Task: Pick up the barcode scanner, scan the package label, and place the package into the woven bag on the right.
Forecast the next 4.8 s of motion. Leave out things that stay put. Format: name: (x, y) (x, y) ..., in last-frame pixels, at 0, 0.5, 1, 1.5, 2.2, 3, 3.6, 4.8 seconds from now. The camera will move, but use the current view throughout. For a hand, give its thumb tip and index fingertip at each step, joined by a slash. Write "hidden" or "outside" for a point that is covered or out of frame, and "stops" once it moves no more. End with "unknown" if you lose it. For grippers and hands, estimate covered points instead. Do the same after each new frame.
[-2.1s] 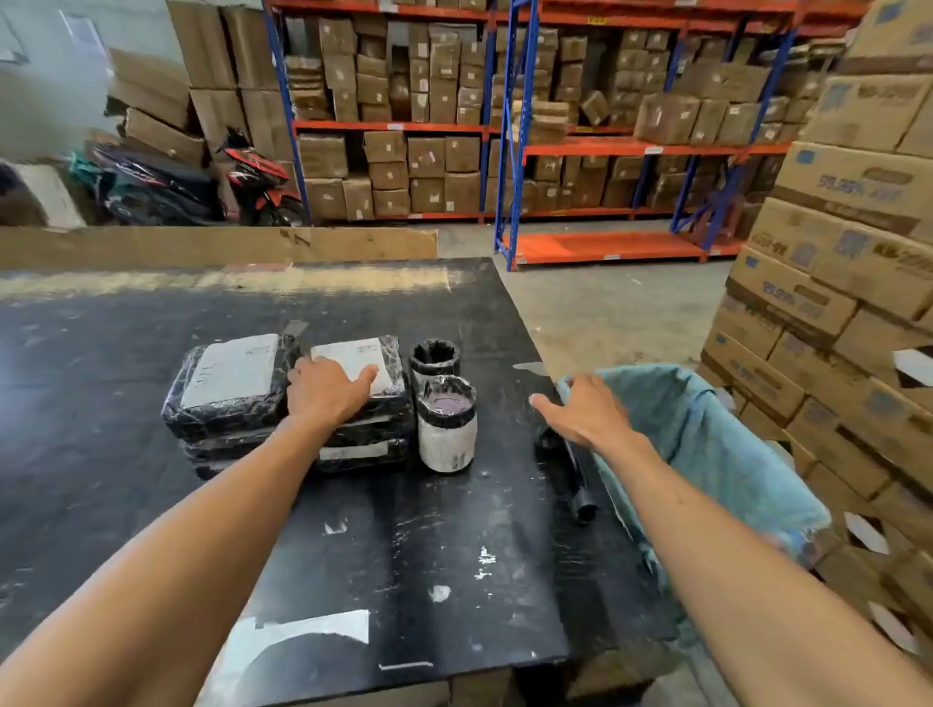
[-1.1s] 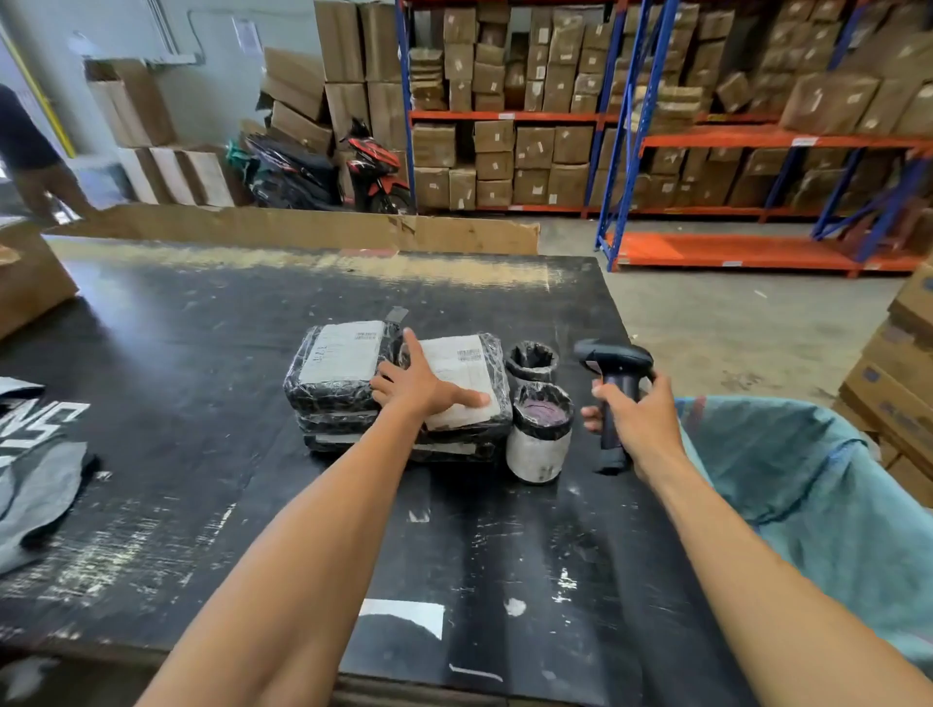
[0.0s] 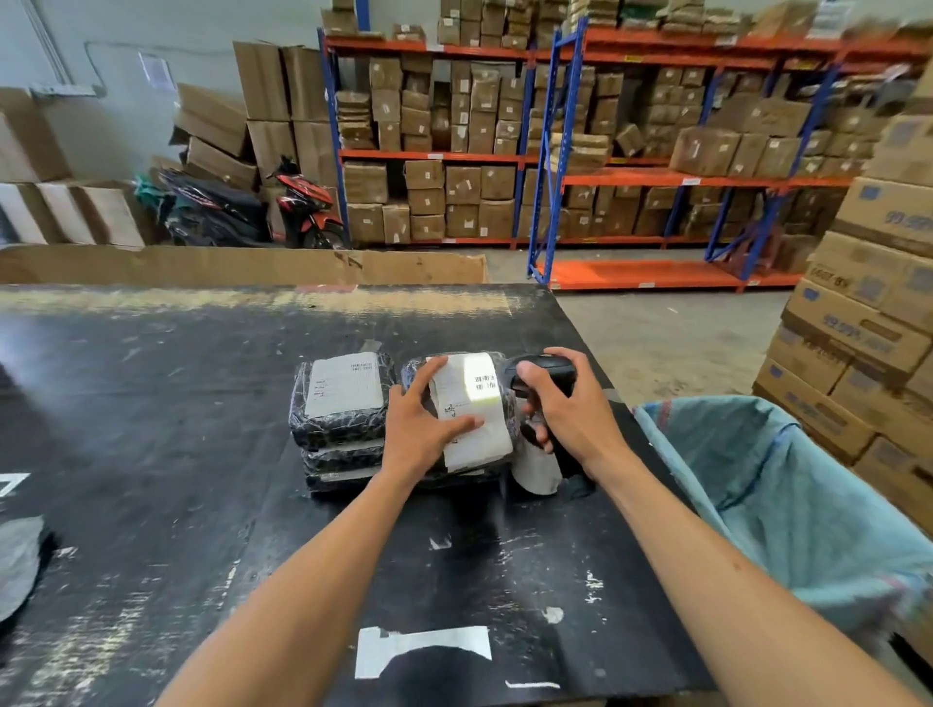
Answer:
black handheld barcode scanner: (551, 401) (515, 408) (520, 415) (520, 418) (505, 545) (489, 539) stops
black wrapped package with white label: (464, 410) (439, 407) (437, 408) (423, 398) (399, 401) (576, 389) (763, 417) (655, 523)
left hand: (482, 421)/(451, 360) (456, 415)/(419, 353) (454, 416)/(419, 355) (442, 407)/(404, 348) (417, 411)/(371, 354) (554, 355)/(542, 334) (708, 418)/(668, 397) (677, 439)/(640, 404)
right hand: (522, 364)/(540, 351) (482, 358)/(503, 344) (487, 362)/(509, 348) (488, 384)/(514, 357) (476, 518)/(506, 500) (572, 402)/(616, 340) (764, 421)/(782, 383) (661, 524)/(666, 498)

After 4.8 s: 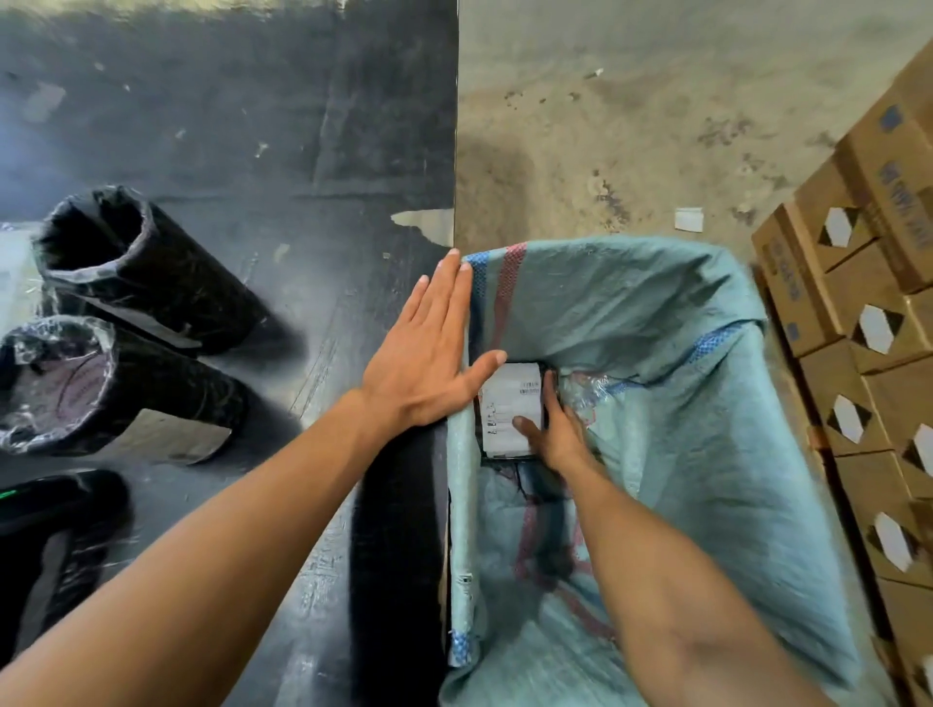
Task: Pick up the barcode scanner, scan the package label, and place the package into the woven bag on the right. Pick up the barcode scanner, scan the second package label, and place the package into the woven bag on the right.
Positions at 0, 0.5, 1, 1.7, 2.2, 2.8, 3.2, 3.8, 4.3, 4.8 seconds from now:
black handheld barcode scanner: (36, 547) (36, 547) (36, 547) (36, 547) (36, 547) (51, 579) outside outside outside outside
black wrapped package with white label: (512, 410) (511, 401) (511, 408) (514, 439) stops
black wrapped package with white label: (15, 277) (15, 277) (15, 277) (15, 277) (15, 277) (30, 307) (59, 319) outside outside outside
left hand: (500, 345)/(459, 262) (500, 346)/(459, 267) (499, 344)/(458, 263) (454, 330)/(430, 254) outside outside outside outside outside outside
right hand: (514, 416)/(547, 372) (480, 414)/(497, 374) (487, 407)/(497, 372) (511, 368)/(561, 323) (5, 324)/(136, 241) outside/(87, 453) outside outside outside outside

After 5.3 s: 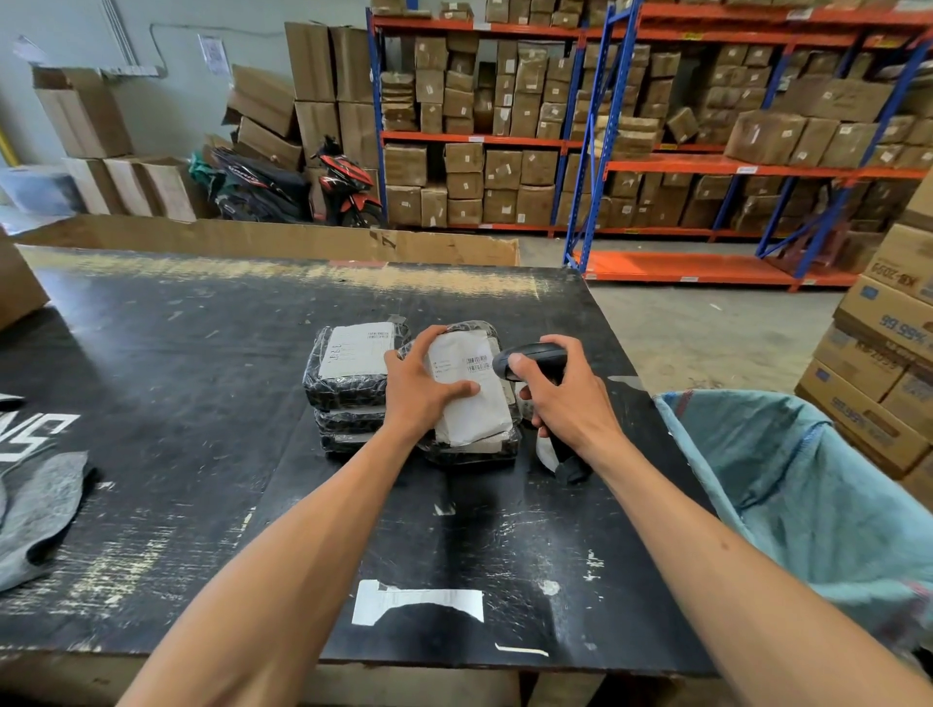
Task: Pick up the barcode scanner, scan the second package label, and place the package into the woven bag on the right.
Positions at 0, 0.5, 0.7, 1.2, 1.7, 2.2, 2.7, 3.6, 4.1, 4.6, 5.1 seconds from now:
black handheld barcode scanner: (544, 396) (534, 515) (531, 524) (524, 514) stops
black wrapped package with white label: (466, 386) (439, 345) (438, 360) (465, 353) (681, 360) (806, 464) (738, 554) (712, 589) (716, 591) (731, 588) hidden
left hand: (479, 386)/(448, 331) (454, 348)/(413, 293) (454, 362)/(415, 307) (474, 355)/(438, 305) (660, 311)/(643, 287) (727, 433)/(684, 409) (705, 449)/(676, 420) (727, 465)/(678, 418) (726, 465)/(678, 418) (722, 457)/(679, 413) (701, 361)/(668, 339)
right hand: (514, 357)/(539, 341) (495, 462)/(525, 456) (494, 471)/(527, 463) (526, 401)/(558, 384) (678, 372)/(715, 314) (807, 478)/(822, 431) (725, 554)/(717, 524) (675, 625)/(674, 557) (674, 621)/(673, 561) (719, 520)/(734, 489) (736, 396)/(756, 388)

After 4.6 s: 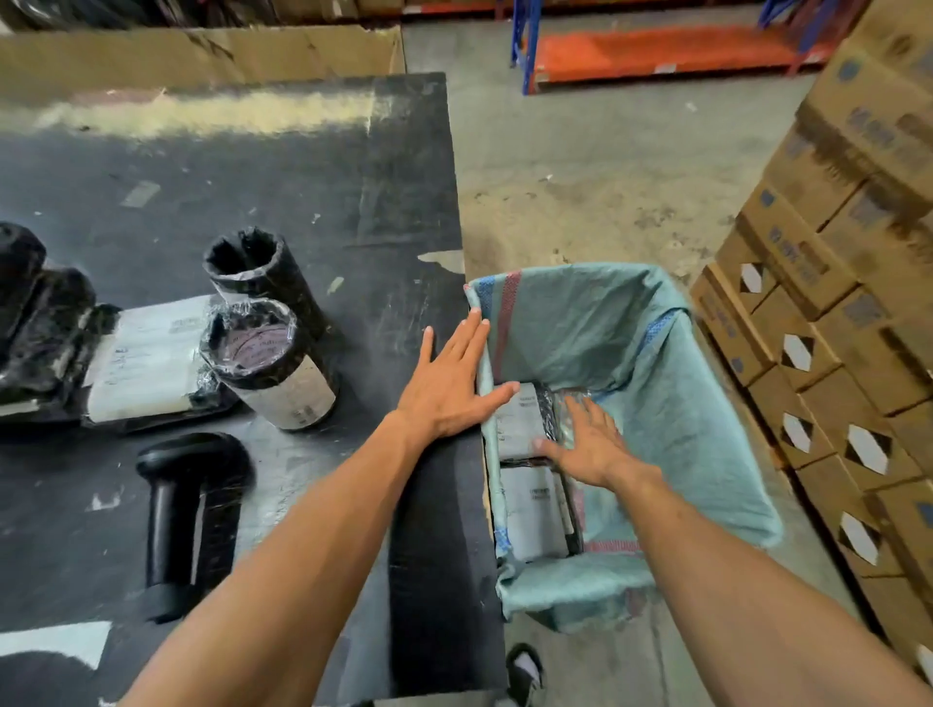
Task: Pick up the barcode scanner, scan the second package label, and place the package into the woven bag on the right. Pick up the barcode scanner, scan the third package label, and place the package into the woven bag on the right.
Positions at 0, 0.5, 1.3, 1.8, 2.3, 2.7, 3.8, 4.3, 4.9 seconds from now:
black handheld barcode scanner: (178, 510) (178, 510) (197, 520) (172, 453) (174, 442) (160, 412) (126, 408) (166, 480) (162, 477)
black wrapped package with white label: (153, 360) (153, 360) (153, 360) (149, 389) (178, 420) (107, 419) outside outside outside
left hand: (515, 379)/(481, 314) (420, 262)/(391, 220) (176, 378)/(139, 352) (146, 394)/(134, 383) (179, 430)/(122, 365) (122, 423)/(68, 350) (23, 380)/outside outside outside
right hand: (534, 437)/(570, 391) (489, 313)/(544, 286) (141, 491)/(225, 416) (120, 428)/(168, 383) (120, 410)/(156, 358) (96, 366)/(144, 321) outside/(88, 306) (65, 456)/(146, 401) (35, 469)/(126, 415)

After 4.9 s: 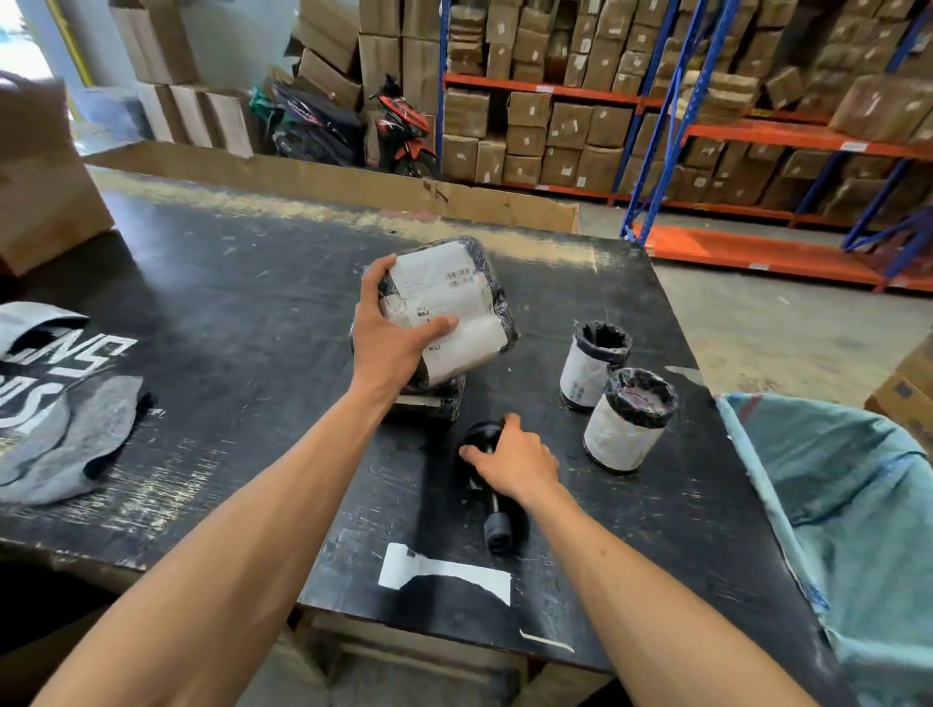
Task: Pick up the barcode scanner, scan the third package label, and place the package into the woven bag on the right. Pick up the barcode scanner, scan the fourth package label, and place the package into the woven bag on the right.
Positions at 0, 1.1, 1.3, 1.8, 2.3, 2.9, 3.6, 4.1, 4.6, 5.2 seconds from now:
black handheld barcode scanner: (493, 481) (476, 479) (476, 479) (476, 479) (476, 479) (476, 479) (476, 479) (476, 479) (476, 479) (515, 458)
black wrapped package with white label: (445, 309) (892, 425) (861, 467) (731, 506) (725, 513) (726, 513) (783, 509) hidden hidden hidden
black wrapped package with white label: (394, 318) (394, 318) (394, 318) (394, 318) (394, 318) (394, 318) (394, 318) (394, 318) (408, 322) (414, 323)
left hand: (454, 324)/(403, 265) (838, 383)/(778, 354) (788, 426)/(748, 395) (753, 429)/(720, 393) (751, 429)/(722, 391) (749, 429)/(722, 391) (764, 415)/(728, 400) (621, 274)/(585, 251) (420, 303)/(373, 291) (432, 312)/(372, 271)
right hand: (463, 445)/(503, 425) (898, 417)/(932, 383) (861, 454)/(881, 426) (732, 495)/(741, 476) (710, 514)/(716, 483) (704, 515)/(701, 486) (807, 444)/(819, 425) (691, 309)/(707, 286) (462, 394)/(489, 361) (487, 439)/(487, 434)

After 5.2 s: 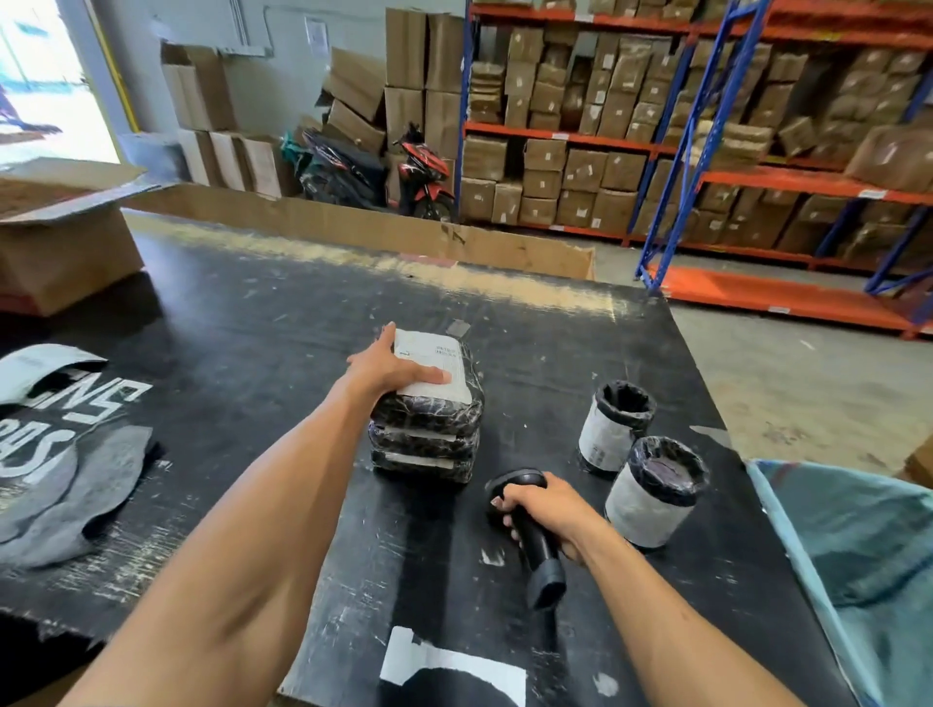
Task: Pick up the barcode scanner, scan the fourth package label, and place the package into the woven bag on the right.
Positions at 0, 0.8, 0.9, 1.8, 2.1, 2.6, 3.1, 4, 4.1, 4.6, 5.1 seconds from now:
black handheld barcode scanner: (532, 532) (527, 403) (529, 405) (548, 408) (536, 440) (485, 558) (476, 535) stops
black wrapped package with white label: (429, 373) (429, 379) (428, 377) (440, 376) (411, 361) (385, 368) (466, 371) (858, 581) (840, 622) outside outside
left hand: (448, 372)/(388, 325) (452, 397)/(405, 329) (450, 396)/(402, 328) (465, 394)/(415, 325) (435, 375)/(369, 319) (405, 377)/(329, 335) (505, 382)/(441, 325) (860, 504)/(799, 474) (838, 526)/(777, 487) (819, 536)/(768, 490) (809, 537)/(769, 489)
right hand: (502, 509)/(502, 502) (502, 345)/(517, 335) (504, 347)/(520, 335) (522, 347)/(544, 336) (510, 391)/(539, 373) (457, 509)/(493, 491) (571, 378)/(590, 359) outside (926, 628)/(928, 569) (817, 680)/(811, 633) outside/(766, 642)

